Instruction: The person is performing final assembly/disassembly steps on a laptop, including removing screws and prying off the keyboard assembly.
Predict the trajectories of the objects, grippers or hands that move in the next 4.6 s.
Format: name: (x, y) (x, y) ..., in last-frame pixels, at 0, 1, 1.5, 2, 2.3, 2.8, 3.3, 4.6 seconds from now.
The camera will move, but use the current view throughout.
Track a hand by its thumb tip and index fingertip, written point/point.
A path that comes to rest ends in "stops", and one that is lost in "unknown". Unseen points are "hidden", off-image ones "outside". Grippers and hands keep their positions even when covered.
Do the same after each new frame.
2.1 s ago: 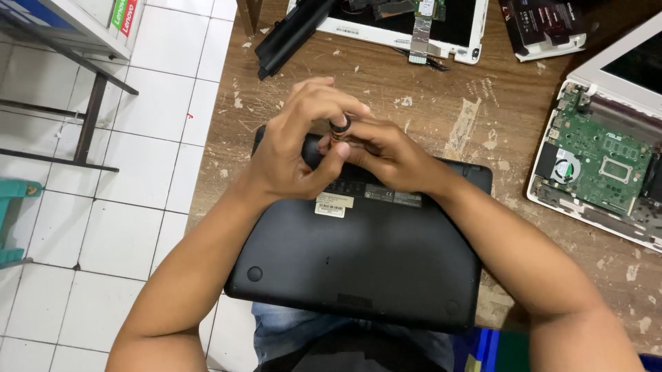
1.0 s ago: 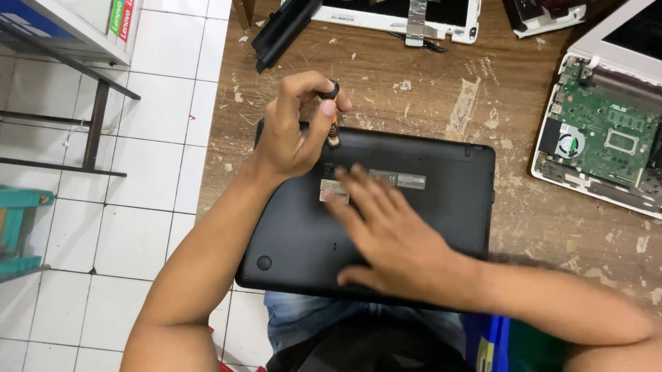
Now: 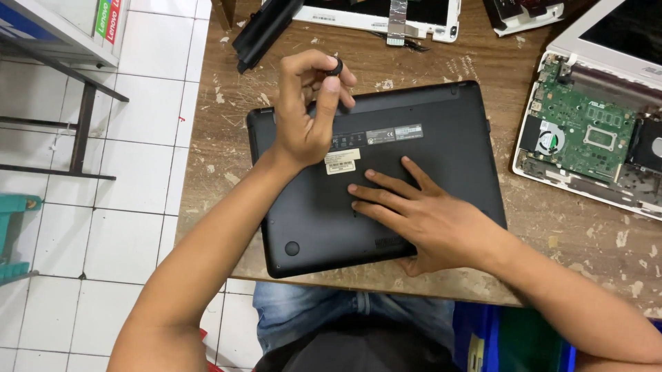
black laptop: (376, 178) (376, 167) (383, 181) (390, 189) stops
orange and black screwdriver: (330, 88) (341, 90) (331, 103) (332, 125) (339, 115) (342, 111) (340, 122) (344, 119)
left hand: (331, 79)/(331, 68) (320, 87)/(319, 68) (321, 88)/(295, 134) (303, 80)/(314, 95) (335, 120)/(335, 82) (351, 120)/(345, 103) (339, 136)/(351, 108) (348, 123)/(348, 114)
right hand: (408, 277)/(355, 207) (328, 103)/(335, 88) (323, 122)/(331, 76) (321, 143)/(328, 111) (340, 136)/(340, 93) (331, 136)/(342, 70) (333, 145)/(339, 123) (329, 146)/(337, 121)

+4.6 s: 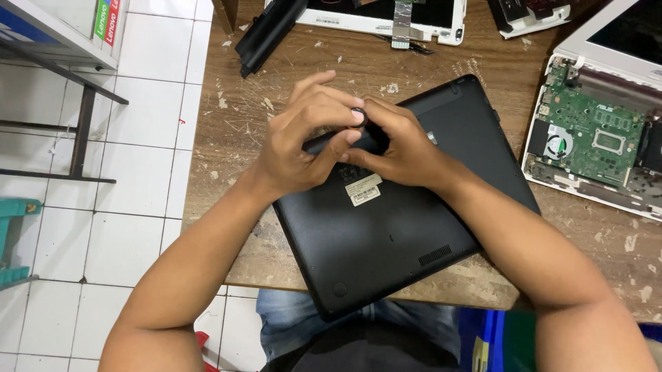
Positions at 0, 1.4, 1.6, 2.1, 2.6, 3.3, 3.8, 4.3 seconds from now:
left hand: (358, 132)/(359, 123) (371, 142)/(344, 123) (340, 128)/(350, 117) (338, 130)/(347, 117) (338, 125)/(345, 116) (365, 133)/(354, 118) stops
right hand: (336, 153)/(345, 128) (339, 155)/(347, 136) (346, 147)/(347, 145) (347, 145)/(327, 127) (346, 144)/(336, 140) (337, 154)/(339, 134) (336, 155)/(339, 134) (340, 149)/(339, 131)

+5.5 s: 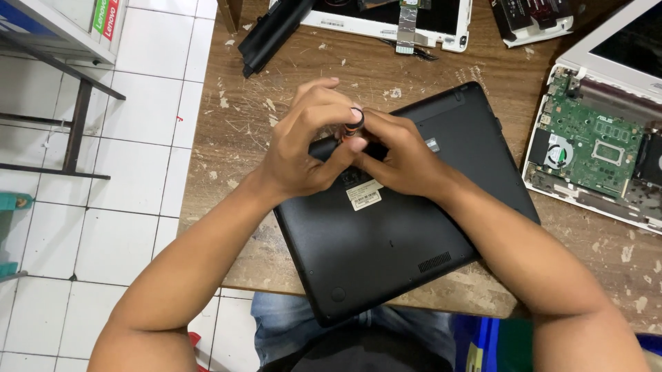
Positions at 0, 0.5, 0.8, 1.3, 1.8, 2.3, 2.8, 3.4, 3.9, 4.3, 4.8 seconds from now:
orange and black screwdriver: (351, 127) (348, 133) (350, 128) (352, 128) (355, 129) (353, 130) (353, 131) (403, 85) (411, 82) (392, 97) (388, 102)
left hand: (366, 141)/(359, 118) (372, 141)/(355, 123) (353, 131)/(356, 120) (355, 132)/(360, 117) (362, 136)/(364, 121) (367, 135)/(359, 122) (369, 140)/(365, 123) (364, 145)/(337, 146) (361, 155)/(332, 162) (373, 149)/(330, 154) (362, 170)/(316, 157)
right hand: (343, 151)/(340, 139) (344, 154)/(347, 141) (341, 156)/(339, 149) (338, 156)/(336, 152) (340, 158)/(334, 134) (342, 155)/(345, 139) (341, 153)/(347, 141) (386, 110)/(400, 101) (390, 103)/(409, 97) (368, 117)/(383, 108) (363, 122)/(377, 109)

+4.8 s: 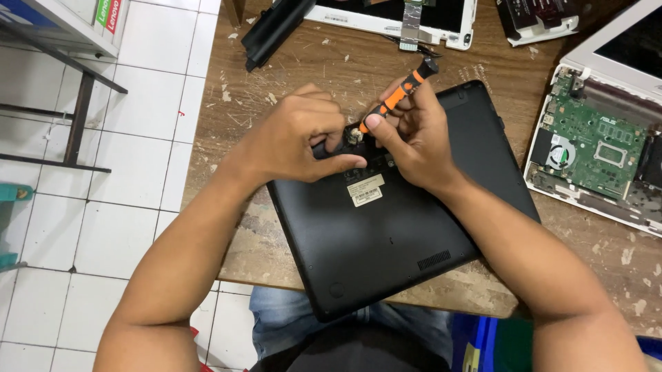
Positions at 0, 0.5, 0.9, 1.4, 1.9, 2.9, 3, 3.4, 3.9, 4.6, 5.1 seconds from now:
orange and black screwdriver: (395, 97) (324, 125) (266, 132) (275, 136) (269, 142) (267, 145) (266, 145) (250, 154) (261, 159) (262, 143) (262, 143)
left hand: (367, 165)/(321, 152) (249, 171)/(244, 165) (276, 199)/(253, 159) (282, 203)/(253, 154) (283, 203)/(253, 154) (284, 203)/(253, 152) (282, 204)/(252, 153) (216, 187)/(188, 139) (284, 160)/(246, 118) (272, 146)/(253, 142) (276, 144)/(250, 143)
right hand: (369, 118)/(383, 104) (315, 145)/(329, 84) (268, 153)/(258, 102) (272, 154)/(270, 106) (263, 157)/(261, 115) (260, 160)/(254, 120) (256, 160)/(251, 118) (254, 163)/(225, 132) (253, 170)/(236, 129) (269, 162)/(275, 144) (265, 171)/(267, 144)

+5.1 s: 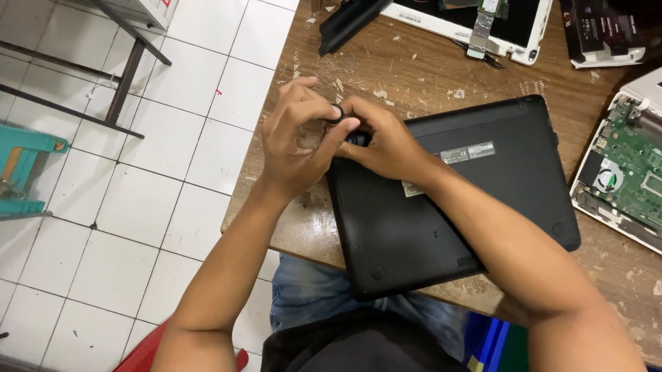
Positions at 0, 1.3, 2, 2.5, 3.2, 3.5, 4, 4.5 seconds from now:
orange and black screwdriver: (336, 120) (335, 110) (355, 103) (345, 113) (329, 135) (321, 143) (319, 144) (328, 125)
left hand: (357, 120)/(336, 115) (333, 111)/(339, 100) (302, 119)/(315, 121) (312, 136)/(321, 143) (332, 173)/(324, 140) (330, 174)/(325, 137) (330, 174)/(330, 132) (337, 175)/(327, 134)
right hand: (327, 148)/(334, 123) (333, 138)/(321, 107) (345, 121)/(341, 100) (334, 132)/(334, 113) (327, 146)/(316, 112) (330, 151)/(307, 132) (328, 152)/(309, 130) (328, 144)/(320, 100)

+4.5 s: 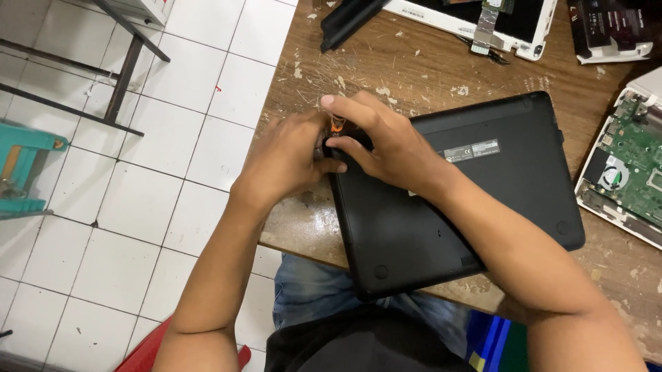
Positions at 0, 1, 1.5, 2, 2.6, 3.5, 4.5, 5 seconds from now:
orange and black screwdriver: (335, 124) (334, 130) (335, 130) (339, 122) (358, 106) (360, 112) (352, 143) (346, 143)
left hand: (343, 174)/(332, 133) (342, 169)/(332, 135) (342, 171)/(330, 142) (343, 170)/(339, 134) (345, 167)/(328, 144) (343, 168)/(327, 148) (326, 167)/(327, 141) (332, 167)/(325, 143)
right hand: (334, 143)/(327, 99) (334, 147)/(318, 112) (336, 142)/(325, 111) (342, 135)/(328, 92) (353, 128)/(365, 69) (348, 135)/(364, 82) (342, 151)/(347, 129) (349, 146)/(323, 121)

